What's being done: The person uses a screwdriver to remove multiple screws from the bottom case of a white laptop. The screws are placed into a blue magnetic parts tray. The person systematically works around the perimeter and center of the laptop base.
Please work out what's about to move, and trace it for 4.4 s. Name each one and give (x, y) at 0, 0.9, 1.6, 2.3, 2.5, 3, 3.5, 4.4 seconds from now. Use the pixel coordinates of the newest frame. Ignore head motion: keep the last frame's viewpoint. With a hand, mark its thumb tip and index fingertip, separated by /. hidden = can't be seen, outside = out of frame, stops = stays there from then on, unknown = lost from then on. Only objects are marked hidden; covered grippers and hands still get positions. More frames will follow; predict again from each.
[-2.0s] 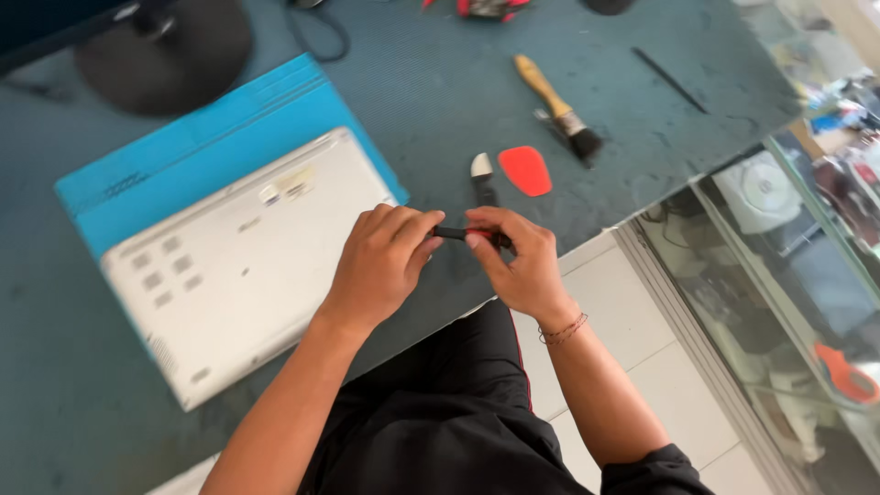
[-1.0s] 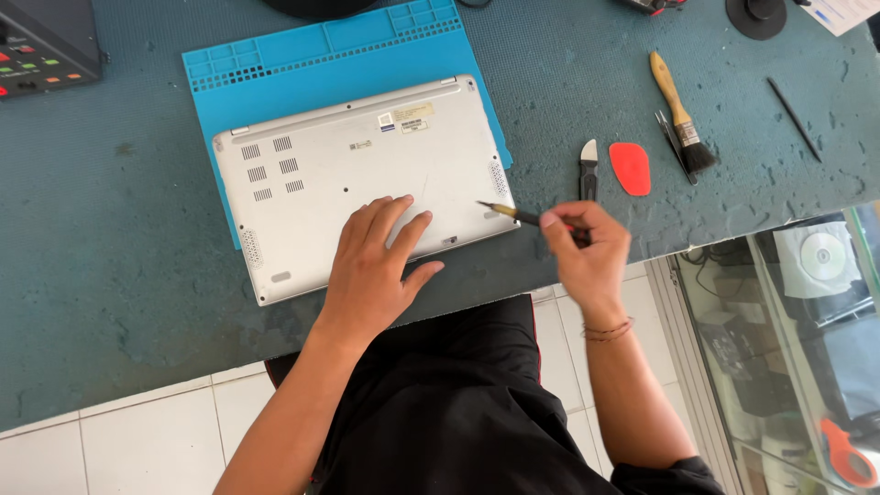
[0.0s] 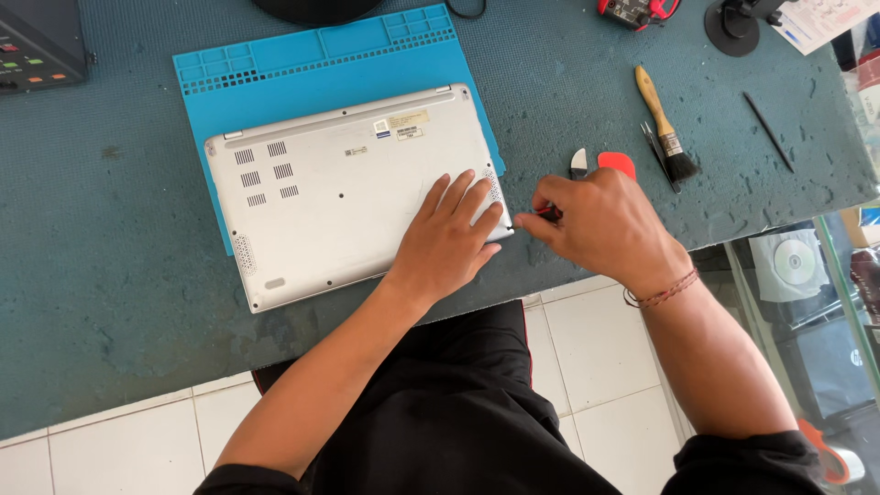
black and red precision screwdriver: (545, 214) (546, 206) (542, 217) (527, 206) (517, 210) (526, 205) (525, 200) (532, 159)
left hand: (496, 245)/(497, 209) (491, 239)/(496, 206) (488, 240)/(495, 206) (464, 245)/(489, 219) (452, 243)/(480, 219) (475, 242)/(482, 220) (470, 240)/(480, 221) (275, 236)/(216, 206)
right hand: (532, 217)/(548, 209) (525, 188)/(540, 196) (523, 212)/(542, 212) (504, 188)/(525, 196) (502, 205)/(514, 204) (508, 198)/(523, 199) (512, 204)/(515, 195) (522, 162)/(504, 145)

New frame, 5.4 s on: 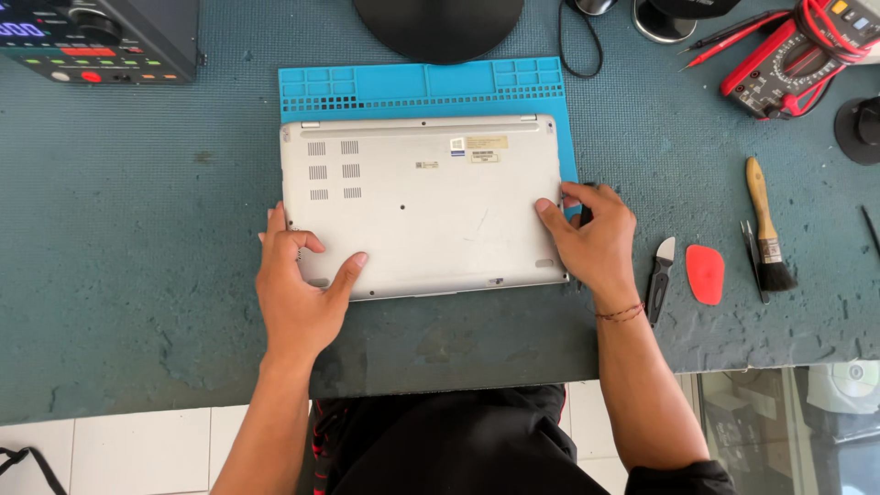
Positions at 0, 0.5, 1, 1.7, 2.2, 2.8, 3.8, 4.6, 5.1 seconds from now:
black and red precision screwdriver: (583, 216) (621, 223) (636, 263) (611, 267) (607, 270) (611, 266) (609, 272) stops
left hand: (363, 257)/(319, 254) (434, 266)/(424, 244) (579, 290)/(574, 269) (566, 280)/(565, 265) (565, 279)/(564, 268) (565, 281)/(564, 266) (564, 281)/(564, 266) (553, 283)/(556, 260) (552, 283)/(558, 261)
right hand: (540, 205)/(563, 190) (634, 210)/(666, 163) (622, 258)/(660, 233) (597, 259)/(631, 242) (579, 262)/(609, 249) (599, 258)/(628, 246) (581, 259)/(620, 253) (604, 262)/(624, 261) (602, 282)/(607, 268)

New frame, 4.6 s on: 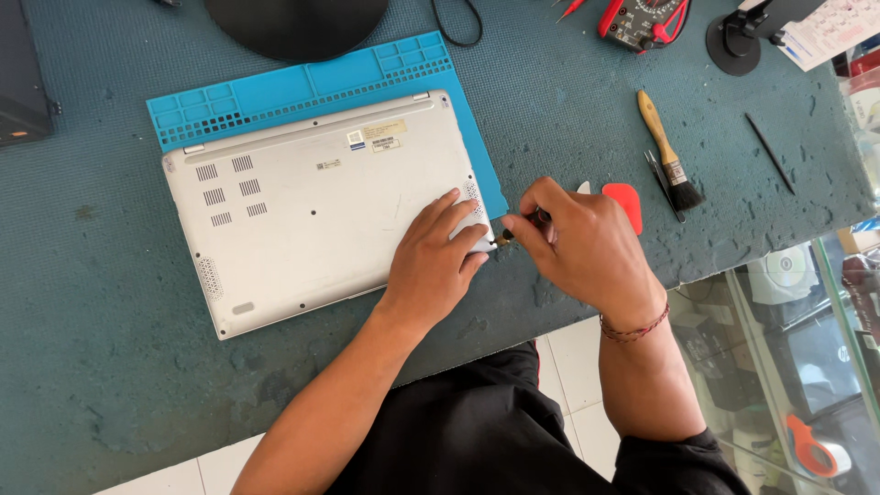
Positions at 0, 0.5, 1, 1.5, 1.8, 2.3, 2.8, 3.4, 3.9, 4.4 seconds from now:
black and red precision screwdriver: (527, 226) (521, 230) (527, 223) (525, 227) (527, 224) (525, 226) (529, 224) (543, 223) (535, 218) (520, 164)
tiny screw: (492, 243) (492, 243) (492, 243) (492, 243) (492, 243) (492, 243) (492, 243) (492, 241) (477, 231) hidden
left hand: (482, 253)/(481, 230) (482, 253)/(482, 230) (482, 253)/(482, 230) (483, 251)/(483, 230) (484, 251)/(482, 230) (483, 251)/(483, 230) (484, 251)/(483, 230) (486, 253)/(482, 230) (477, 235)/(476, 231) (408, 125)/(410, 126)
right hand: (515, 220)/(532, 214) (516, 240)/(515, 225) (510, 229)/(525, 215) (513, 234)/(520, 220) (517, 226)/(522, 218) (514, 235)/(521, 221) (516, 225)/(531, 216) (546, 221)/(558, 208) (550, 204)/(560, 203) (543, 152)/(555, 152)

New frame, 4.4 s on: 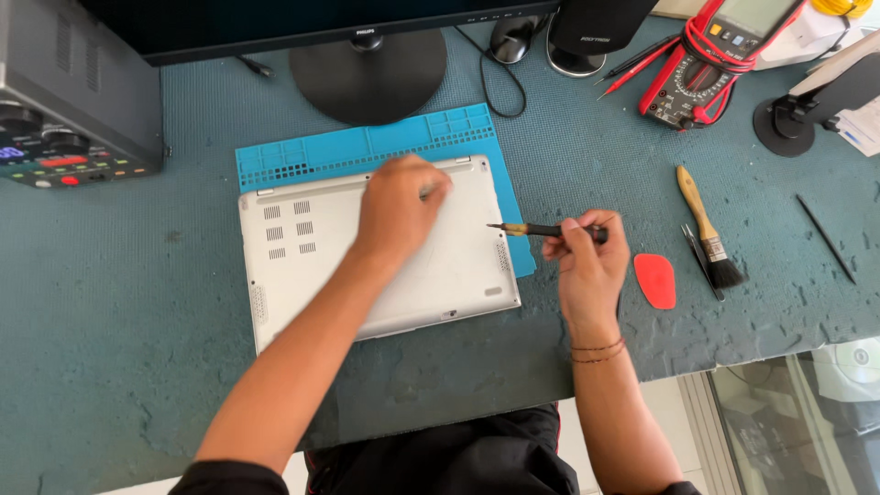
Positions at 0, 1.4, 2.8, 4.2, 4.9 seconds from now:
black and red precision screwdriver: (547, 230) (535, 234) (498, 310) (446, 324) (445, 319)
left hand: (445, 186)/(447, 188) (473, 127)/(480, 123) (446, 322)/(441, 315) stops
right hand: (570, 221)/(581, 222) (553, 225)/(558, 227) (503, 295)/(522, 301) (433, 337)/(444, 322) (445, 320)/(450, 318)

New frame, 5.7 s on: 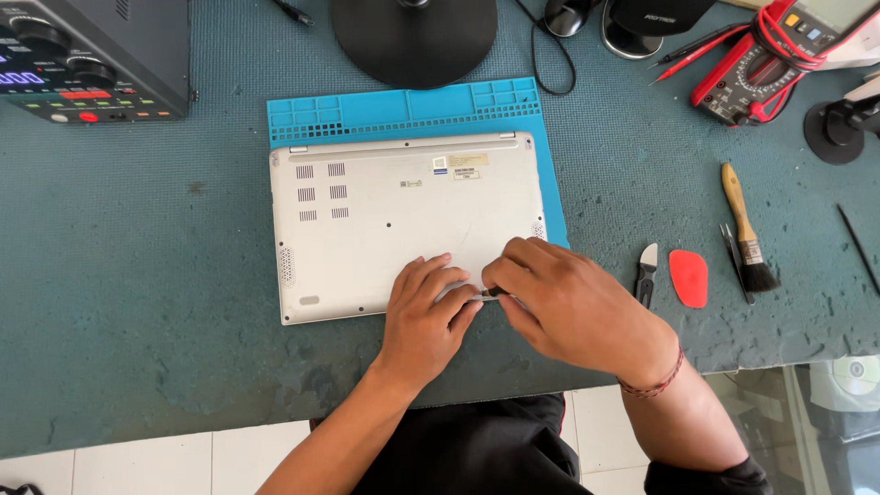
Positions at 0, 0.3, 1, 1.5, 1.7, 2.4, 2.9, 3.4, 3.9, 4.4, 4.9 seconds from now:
black and red precision screwdriver: (496, 292) (502, 283) (508, 280) (504, 285) (509, 280) (510, 282) (522, 285) (544, 284) (566, 262) (570, 250) (568, 248)
tiny screw: (484, 293) (484, 293) (484, 293) (484, 293) (484, 293) (484, 293) (485, 293) (479, 289) (491, 260) hidden hidden
left hand: (480, 299)/(473, 290) (481, 299)/(474, 291) (482, 298)/(476, 292) (481, 298)/(474, 291) (480, 298)/(475, 292) (480, 299)/(475, 291) (480, 299)/(475, 292) (485, 304)/(479, 282) (497, 265)/(496, 263) (511, 92)/(503, 113) (514, 98)/(516, 87)
right hand: (499, 292)/(500, 292) (497, 282)/(502, 281) (501, 279)/(514, 278) (502, 291)/(501, 281) (498, 281)/(507, 273) (502, 284)/(510, 280) (516, 285)/(519, 275) (568, 268)/(572, 271) (588, 245)/(591, 252) (593, 236)/(595, 251) (590, 235)/(591, 249)

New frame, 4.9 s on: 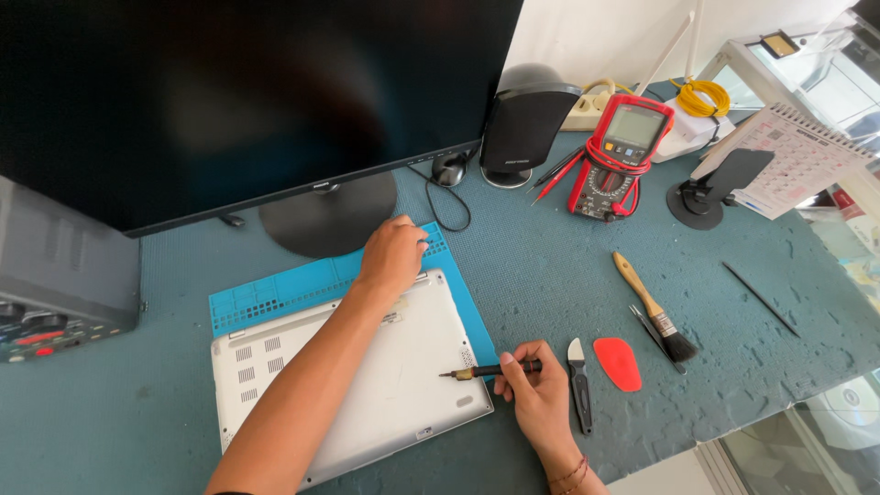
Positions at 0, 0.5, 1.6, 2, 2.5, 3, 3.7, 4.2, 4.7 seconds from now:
black and red precision screwdriver: (491, 370) (482, 383) (287, 494) outside outside outside outside stops
left hand: (423, 244)/(424, 234) (383, 391)/(377, 368) (300, 494)/(291, 488) stops
right hand: (506, 354)/(512, 366) (495, 364)/(501, 370) (277, 478)/(296, 478) outside outside outside outside outside outside

